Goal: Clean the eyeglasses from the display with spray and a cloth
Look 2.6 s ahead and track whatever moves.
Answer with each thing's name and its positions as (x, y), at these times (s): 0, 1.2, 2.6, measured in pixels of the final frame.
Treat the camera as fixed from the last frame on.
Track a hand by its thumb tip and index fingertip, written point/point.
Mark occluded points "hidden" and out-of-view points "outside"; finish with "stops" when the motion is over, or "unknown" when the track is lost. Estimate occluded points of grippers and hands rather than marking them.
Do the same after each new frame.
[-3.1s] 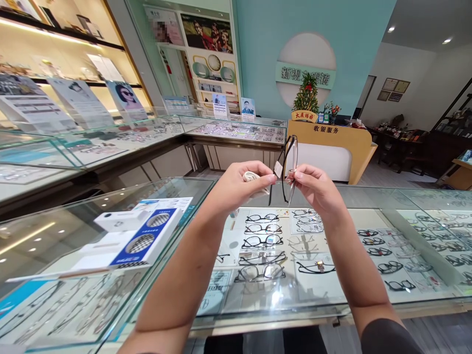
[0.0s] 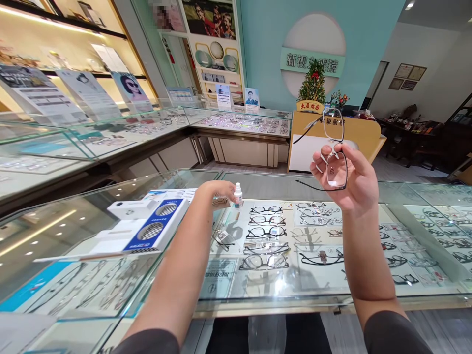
thin dark-framed eyeglasses: (333, 148) (283, 155) (299, 160)
small white spray bottle: (238, 196) (257, 168) (254, 163)
left hand: (240, 205)/(233, 200) (257, 144)/(261, 176) (259, 168)/(255, 167)
right hand: (338, 140)/(335, 150) (275, 167)/(284, 174) (293, 153)/(300, 163)

